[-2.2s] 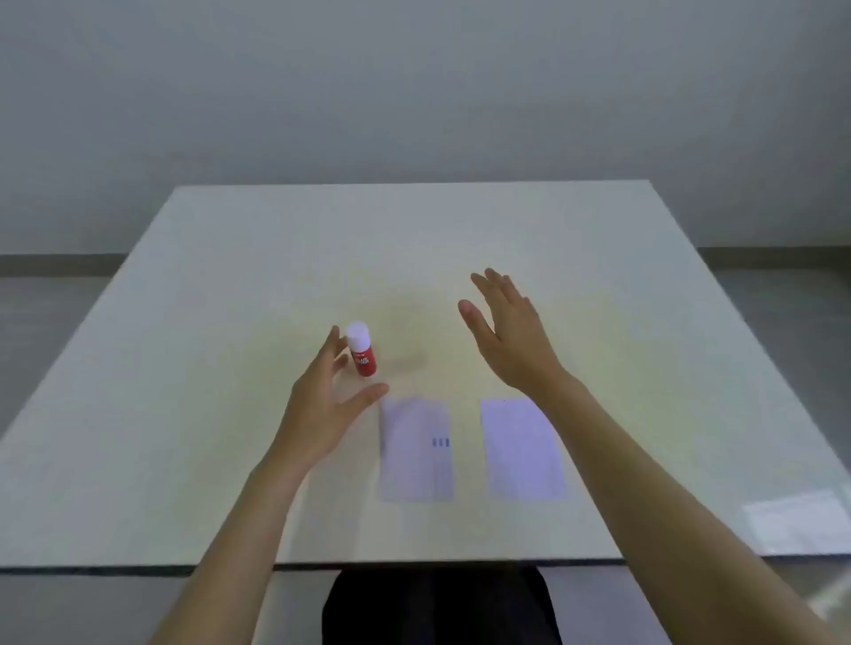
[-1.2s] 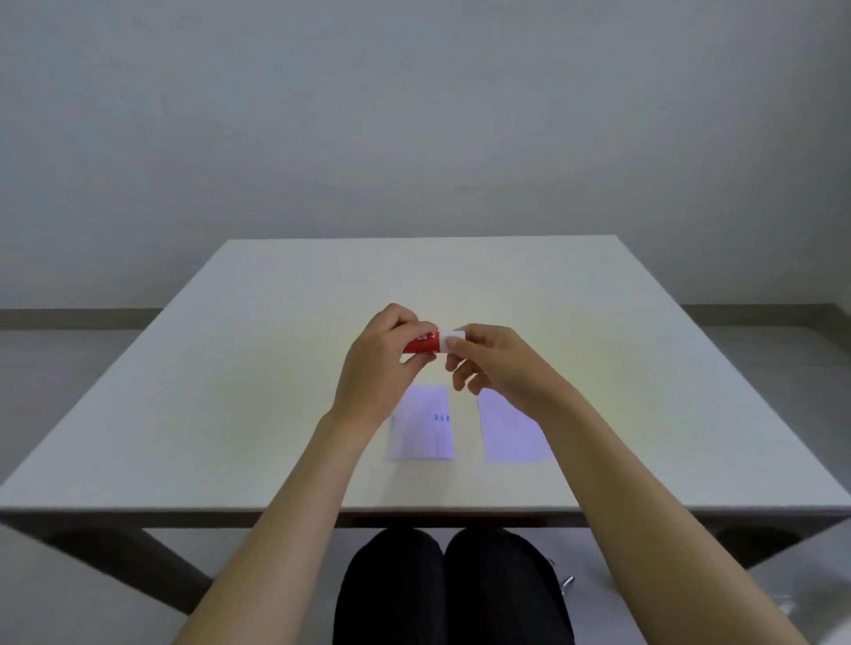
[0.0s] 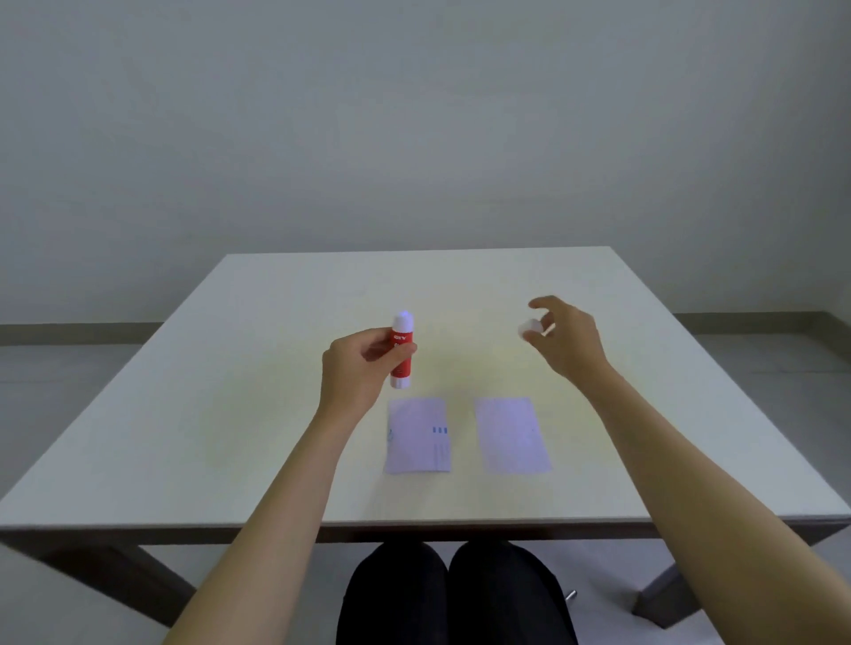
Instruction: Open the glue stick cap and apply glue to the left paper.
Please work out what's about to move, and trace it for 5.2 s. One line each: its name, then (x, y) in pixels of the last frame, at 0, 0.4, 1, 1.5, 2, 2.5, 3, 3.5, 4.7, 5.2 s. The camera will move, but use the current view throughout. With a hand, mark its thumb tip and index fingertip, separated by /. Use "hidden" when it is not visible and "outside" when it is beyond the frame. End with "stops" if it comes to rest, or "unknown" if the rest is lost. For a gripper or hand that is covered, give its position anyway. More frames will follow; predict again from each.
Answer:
red glue stick: (402, 355) (400, 351) (414, 319) (424, 319) (428, 321) (437, 327) (428, 331) (476, 355) (427, 397) (429, 410)
white glue stick cap: (531, 328) (544, 367) stops
left hand: (411, 345)/(414, 342) (403, 341)/(402, 333) (413, 315)/(417, 317) (420, 314)/(421, 314) (426, 315)/(427, 314) (432, 322)/(434, 315) (422, 328)/(423, 320) (390, 417)/(390, 375) (402, 463)/(395, 394) (403, 464)/(395, 392)
right hand: (527, 327)/(530, 310) (548, 369)/(544, 351) (432, 338)/(433, 326) (449, 330)/(442, 329) (451, 328)/(440, 342) (459, 327)/(456, 363) (455, 334)/(445, 358) (482, 337)/(477, 345) (423, 399)/(422, 396) (429, 413)/(423, 412)

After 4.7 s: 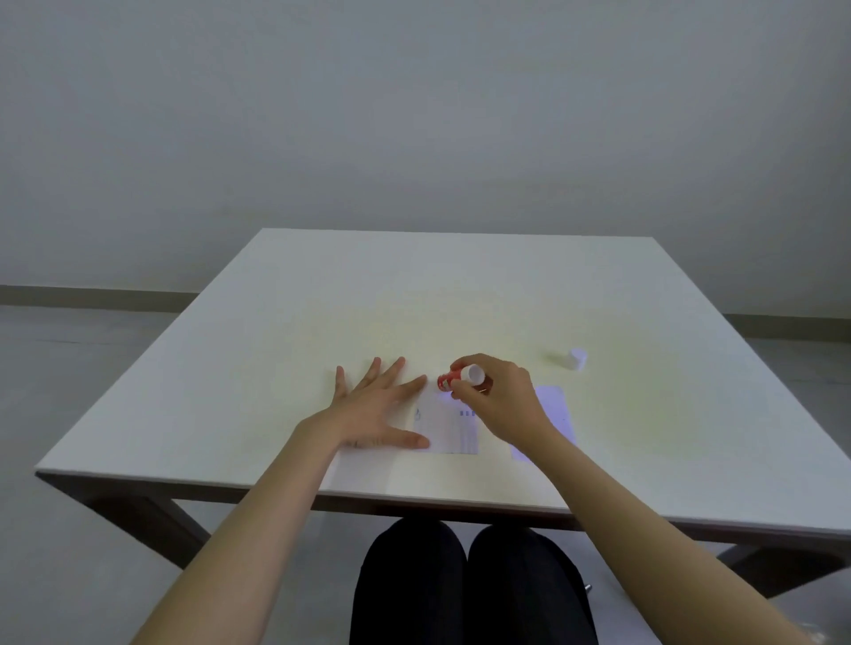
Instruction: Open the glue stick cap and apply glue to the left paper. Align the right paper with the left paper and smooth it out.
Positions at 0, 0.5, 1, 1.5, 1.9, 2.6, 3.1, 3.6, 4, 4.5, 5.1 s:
red glue stick: (457, 379) (459, 392) (477, 413) (497, 400) (465, 404) (485, 369) (449, 356) (389, 306) (381, 325) (382, 335) (383, 333)
paper slip with printed text: (445, 419) (445, 419) (445, 419) (445, 419) (445, 419) (445, 419) (445, 419) (445, 419) (445, 419) (442, 408) (453, 399)
left hand: (427, 442)/(423, 374) (428, 444)/(423, 372) (427, 443)/(421, 371) (427, 443)/(422, 372) (428, 444)/(422, 372) (427, 445)/(420, 369) (444, 350)/(446, 345) (390, 292)/(390, 295) (382, 312)/(385, 330) (384, 325)/(388, 337) (388, 322)/(346, 303)
right hand: (453, 381)/(452, 377) (459, 395)/(452, 394) (480, 405)/(476, 410) (502, 390)/(496, 397) (469, 393)/(465, 401) (493, 364)/(486, 365) (458, 369)/(466, 358) (475, 378)/(473, 362) (472, 405)/(457, 406) (419, 441)/(419, 423) (463, 410)/(464, 417)

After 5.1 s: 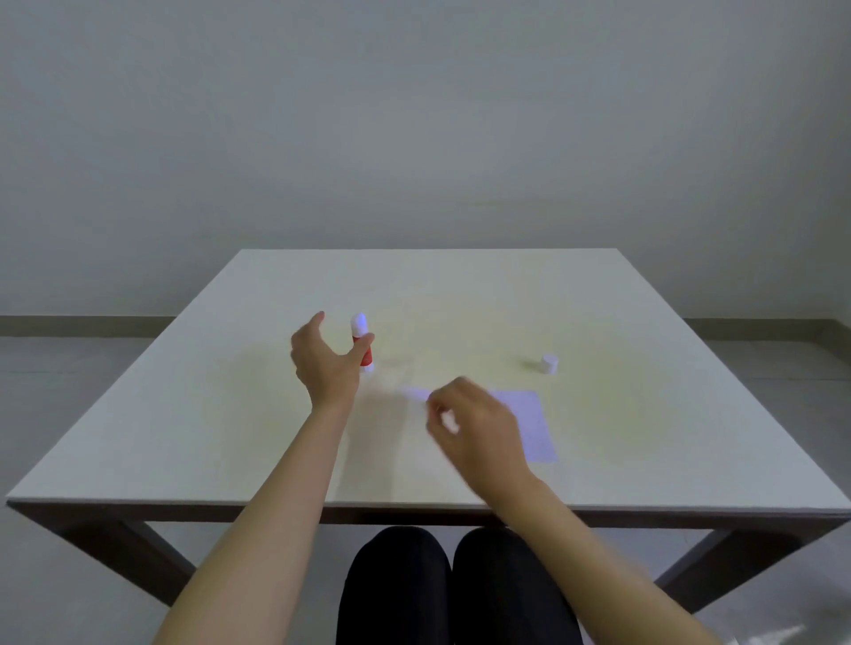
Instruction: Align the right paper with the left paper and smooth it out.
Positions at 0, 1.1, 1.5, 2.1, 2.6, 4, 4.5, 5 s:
paper slip with printed text: (432, 406) (515, 405) (519, 413) (519, 419) (515, 426) (461, 416) stops
left hand: (367, 334)/(326, 318) (488, 421)/(488, 424) (491, 432)/(492, 433) (490, 437)/(492, 441) (498, 447)/(489, 396) (447, 443)/(443, 381) stops
right hand: (441, 415)/(443, 421) (538, 431)/(551, 442) (541, 440)/(557, 452) (545, 447)/(559, 453) (536, 443)/(533, 403) (420, 456)/(429, 399) (438, 467)/(442, 404) (464, 434)/(478, 385)

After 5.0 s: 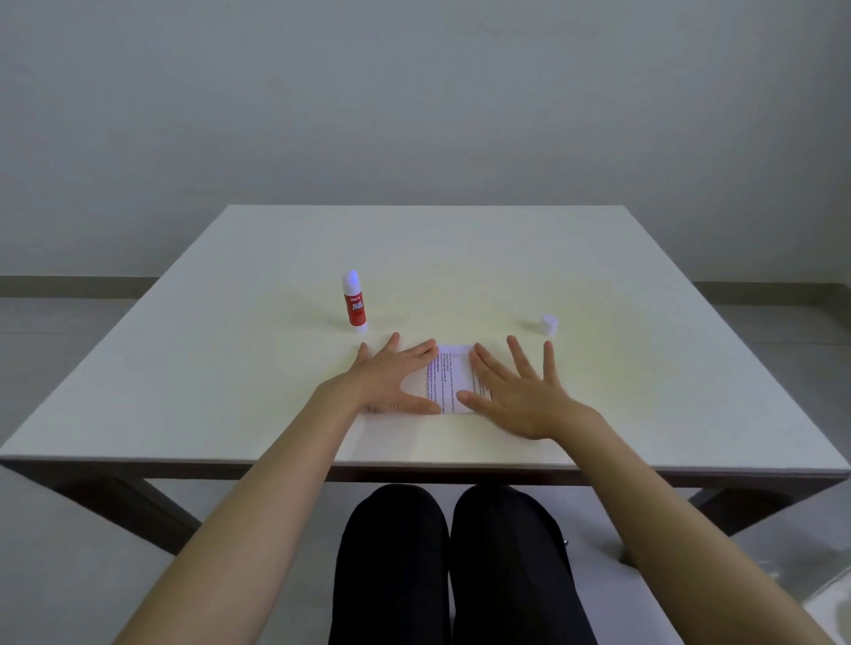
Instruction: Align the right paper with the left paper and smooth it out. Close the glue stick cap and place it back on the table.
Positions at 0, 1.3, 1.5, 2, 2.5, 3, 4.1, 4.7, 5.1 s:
red glue stick: (355, 306) (355, 306) (355, 306) (355, 306) (355, 306) (408, 300) (438, 309) (431, 326) (423, 318)
left hand: (442, 407)/(437, 341) (443, 408)/(438, 342) (442, 409)/(437, 342) (442, 408)/(436, 343) (355, 307)/(320, 290) (414, 289)/(421, 287) (436, 290)/(439, 291) (434, 308)/(434, 308) (436, 324)/(432, 305)
right hand: (459, 394)/(475, 346) (419, 434)/(418, 368) (453, 385)/(465, 335) (420, 426)/(428, 365) (433, 392)/(447, 333) (451, 313)/(422, 339) (446, 328)/(461, 324) (459, 353)/(477, 322) (538, 330)/(537, 317)

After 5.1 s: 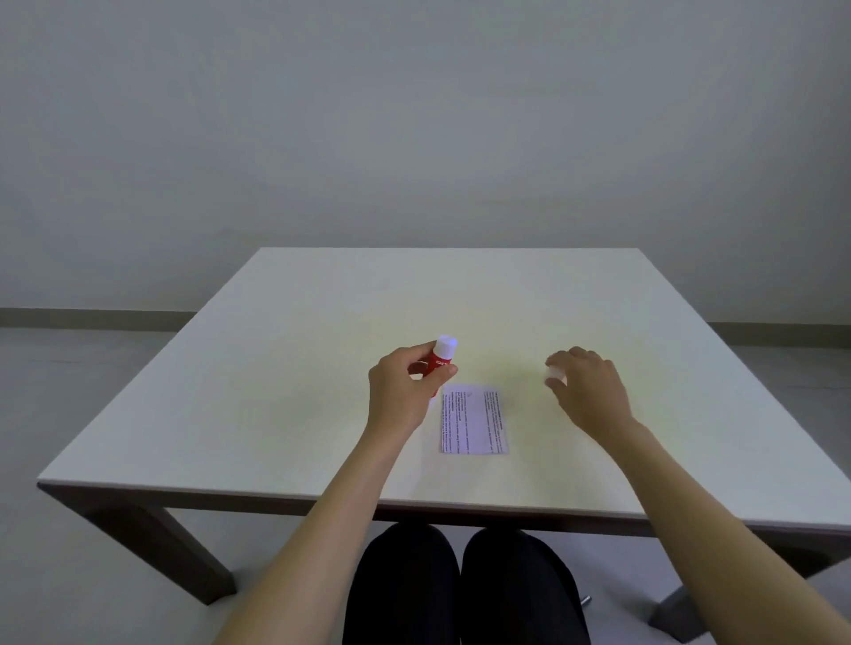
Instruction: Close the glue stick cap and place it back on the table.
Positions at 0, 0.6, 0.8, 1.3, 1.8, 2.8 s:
red glue stick: (439, 358) (454, 362) (450, 361) (462, 371) (454, 370) (386, 341)
white glue stick cap: (555, 372) (482, 331) (474, 349) (488, 362) (476, 359) (383, 320)
left hand: (451, 363)/(448, 345) (467, 363)/(462, 347) (469, 370)/(468, 351) (478, 379)/(478, 365) (471, 375)/(470, 358) (393, 363)/(380, 351)
right hand: (553, 371)/(551, 358) (487, 341)/(478, 320) (476, 349)/(467, 337) (487, 340)/(504, 370) (471, 337)/(487, 359) (499, 408)/(503, 382)

